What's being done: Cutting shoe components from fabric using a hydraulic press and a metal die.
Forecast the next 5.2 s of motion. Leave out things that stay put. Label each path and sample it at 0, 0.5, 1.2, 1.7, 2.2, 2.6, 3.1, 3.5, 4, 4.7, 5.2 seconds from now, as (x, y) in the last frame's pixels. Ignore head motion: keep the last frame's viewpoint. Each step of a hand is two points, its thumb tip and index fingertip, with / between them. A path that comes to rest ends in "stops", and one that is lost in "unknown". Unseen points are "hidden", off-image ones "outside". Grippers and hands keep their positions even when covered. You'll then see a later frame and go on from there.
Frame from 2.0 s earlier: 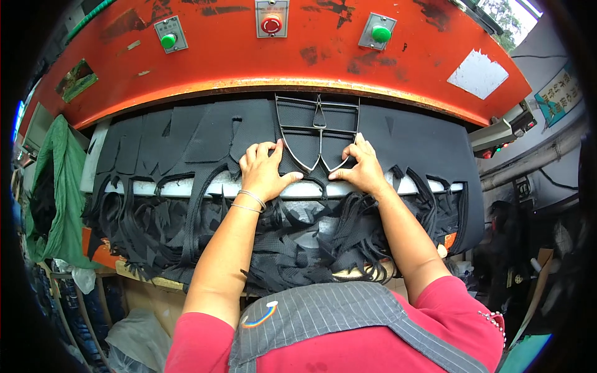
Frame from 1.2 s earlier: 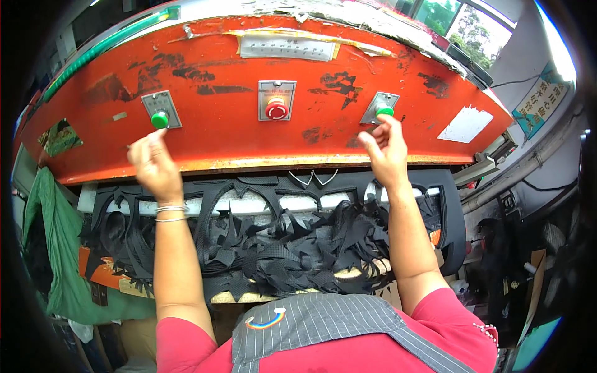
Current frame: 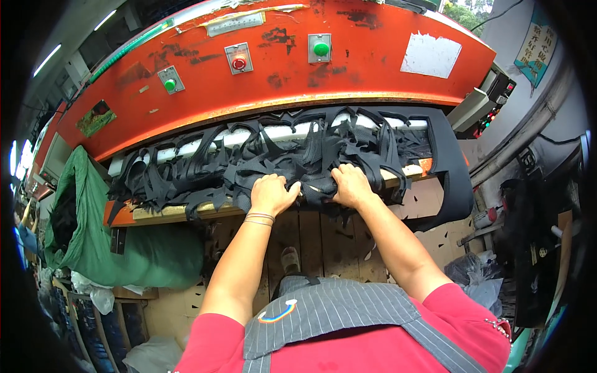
metal cutting die: (286, 96) (286, 96) (286, 96) (289, 97) (288, 101) (290, 101) (287, 101) (288, 100) (317, 64) (337, 100) (335, 92)
layered black fabric sheet: (271, 145) (263, 128) stops
left hand: (298, 185)/(280, 187) (279, 117)/(276, 115) (280, 95)/(275, 98) (287, 129)/(282, 129) (288, 125)/(283, 129) (290, 128)/(286, 130) (289, 126)/(286, 127) (290, 100)/(287, 97) (288, 118)/(279, 111) (317, 122)/(309, 111) (315, 116)/(308, 108)
right hand: (331, 197)/(335, 178) (309, 123)/(304, 115) (281, 105)/(260, 101) (284, 105)/(271, 95) (290, 108)/(285, 103) (291, 101)/(288, 99) (287, 104)/(276, 97) (271, 95)/(265, 97) (334, 45)/(337, 44) (354, 97)/(361, 101) (360, 120)/(364, 102)

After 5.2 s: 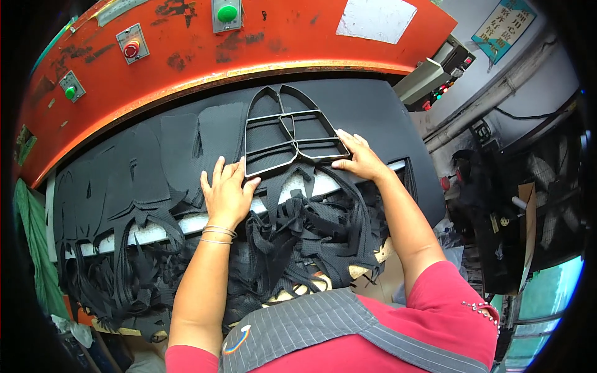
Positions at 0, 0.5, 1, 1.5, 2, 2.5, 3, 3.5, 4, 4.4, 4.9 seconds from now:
metal cutting die: (289, 132) (286, 132) (291, 145) hidden hidden hidden (331, 144) (285, 108) (282, 94) (349, 50) (346, 91)
sliding press table with white cutting board: (247, 210) (247, 210) (207, 231) (190, 209) (190, 209) (227, 201) (235, 180) (245, 188) stops
layered black fabric sheet: (233, 163) (233, 163) (202, 193) (192, 227) (192, 227) (242, 258) (264, 193) (279, 108) stops
left hand: (256, 181)/(240, 162) (255, 183)/(240, 164) (262, 189)/(247, 168) (64, 196)/(59, 185) (60, 201)/(44, 198) (291, 289)/(276, 296) (297, 281)/(281, 285) (266, 145)/(258, 144) (279, 106)/(259, 95) (278, 131)/(257, 110) (343, 124)/(333, 107)

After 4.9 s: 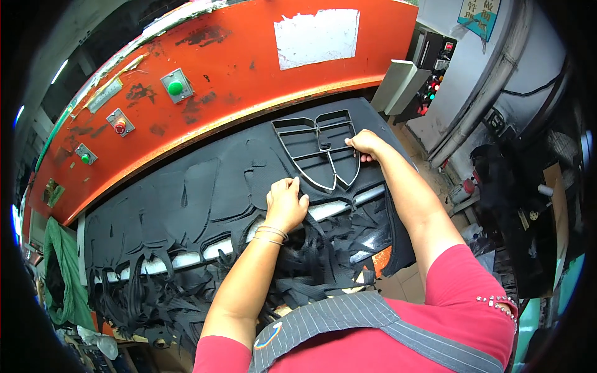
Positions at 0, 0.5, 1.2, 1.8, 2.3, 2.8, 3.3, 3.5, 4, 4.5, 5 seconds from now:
metal cutting die: (322, 149) (318, 152) (323, 156) (315, 161) (315, 161) (315, 161) (315, 161) (315, 161) (315, 161) (329, 187) (332, 183)
sliding press table with white cutting board: (252, 233) (252, 233) (250, 235) (178, 186) (178, 186) (227, 197) (251, 263) stops
layered black fabric sheet: (238, 196) (238, 196) (236, 198) (192, 203) (192, 203) (222, 224) (263, 253) stops
left hand: (305, 198)/(296, 180) (306, 200)/(295, 179) (307, 200)/(298, 179) (97, 202)/(90, 200) (114, 218)/(112, 210) (248, 246)/(243, 248) (284, 268)/(276, 268) (317, 235)/(313, 229) (331, 234)/(327, 229) (336, 233)/(331, 229) (343, 225)/(339, 222)
right hand: (345, 141)/(355, 153) (340, 177)/(347, 142) (342, 199)/(354, 179) (217, 197)/(219, 161) (198, 189)/(207, 177) (277, 257)/(280, 229) (310, 254)/(308, 239) (312, 205)/(312, 190) (347, 193)/(346, 189) (330, 185)/(330, 178) (295, 197)/(318, 190)

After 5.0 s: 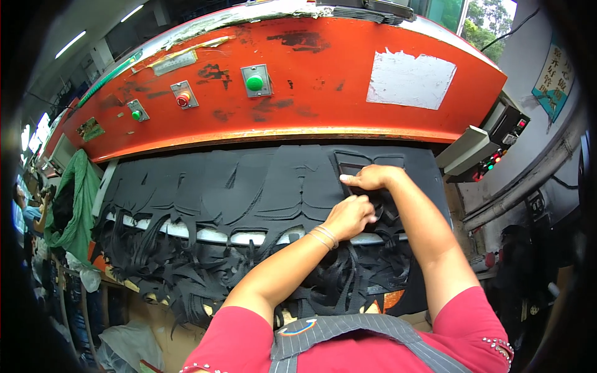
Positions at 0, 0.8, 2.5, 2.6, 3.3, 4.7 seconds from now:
metal cutting die: (371, 182) (441, 177) (298, 251) stops
thick bundle of cut black fabric pieces: hidden (371, 169) (124, 226) (116, 244) (159, 295) (268, 195)
left hand: (373, 217)/(370, 214) (372, 203)/(378, 198) (103, 240)/(89, 233) (106, 256)/(90, 249) (157, 300)/(142, 290) (244, 181)/(232, 152)
right hand: (339, 180)/(357, 184) (437, 198)/(444, 204) (272, 283)/(278, 267) (265, 212)/(277, 201) (348, 171)/(352, 173) (378, 203)/(380, 197)

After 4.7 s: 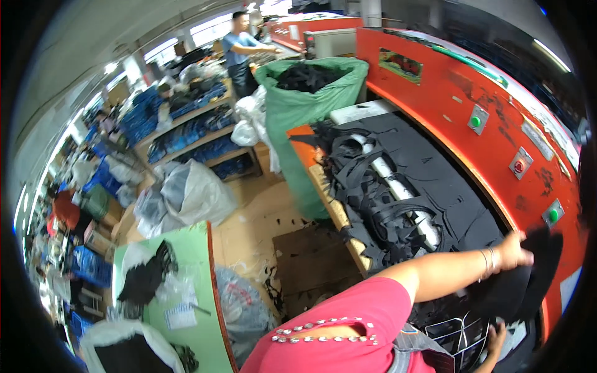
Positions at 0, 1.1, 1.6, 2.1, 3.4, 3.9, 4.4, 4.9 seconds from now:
thick bundle of cut black fabric pieces: (522, 275) (415, 155) (475, 182) (485, 209) (456, 165) (391, 142) (386, 139) (380, 136)
left hand: (526, 259)/(529, 237) (400, 148)/(416, 138) (476, 202)/(475, 203) (477, 225)/(489, 238) (435, 162)/(449, 165) (364, 137)/(382, 134) (366, 141)/(379, 137) (370, 130)/(379, 122)
right hand: (493, 330)/(497, 328) (477, 227)/(481, 242) (496, 217)/(486, 232) (510, 237)/(493, 231) (482, 243)/(482, 245) (471, 208)/(481, 212) (453, 182)/(468, 197) (454, 178)/(463, 197)

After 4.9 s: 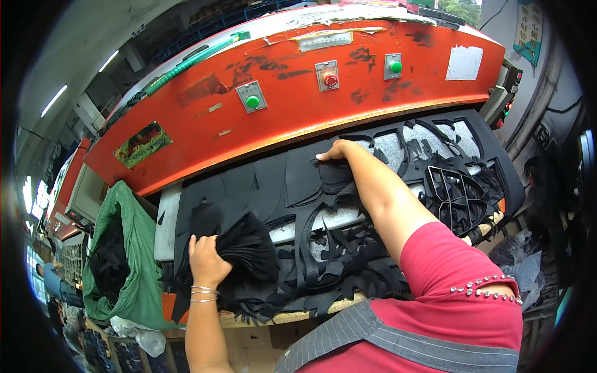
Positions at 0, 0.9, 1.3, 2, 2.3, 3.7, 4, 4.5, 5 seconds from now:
thick bundle of cut black fabric pieces: (235, 244) (337, 210) (272, 230) (182, 269) (194, 261) (195, 286) (189, 292) (197, 291) (192, 306)
small stack of cut black fabric pieces: hidden hidden (209, 199) (209, 199) (209, 199) (209, 199) (207, 215) (232, 188) (190, 247)
left hand: (223, 255)/(216, 237) (313, 206)/(313, 182) (243, 240)/(245, 223) (177, 290)/(159, 264) (188, 289)/(176, 270) (201, 312)/(184, 300) (206, 317)/(196, 306) (219, 306)/(210, 294) (200, 328)/(188, 331)
right hand: (315, 160)/(335, 154) (362, 195)/(334, 160) (334, 190)/(343, 194) (275, 182)/(283, 179) (267, 183)/(282, 180) (225, 199)/(233, 191) (222, 210)/(229, 195) (253, 185)/(256, 173) (196, 243)/(194, 242)

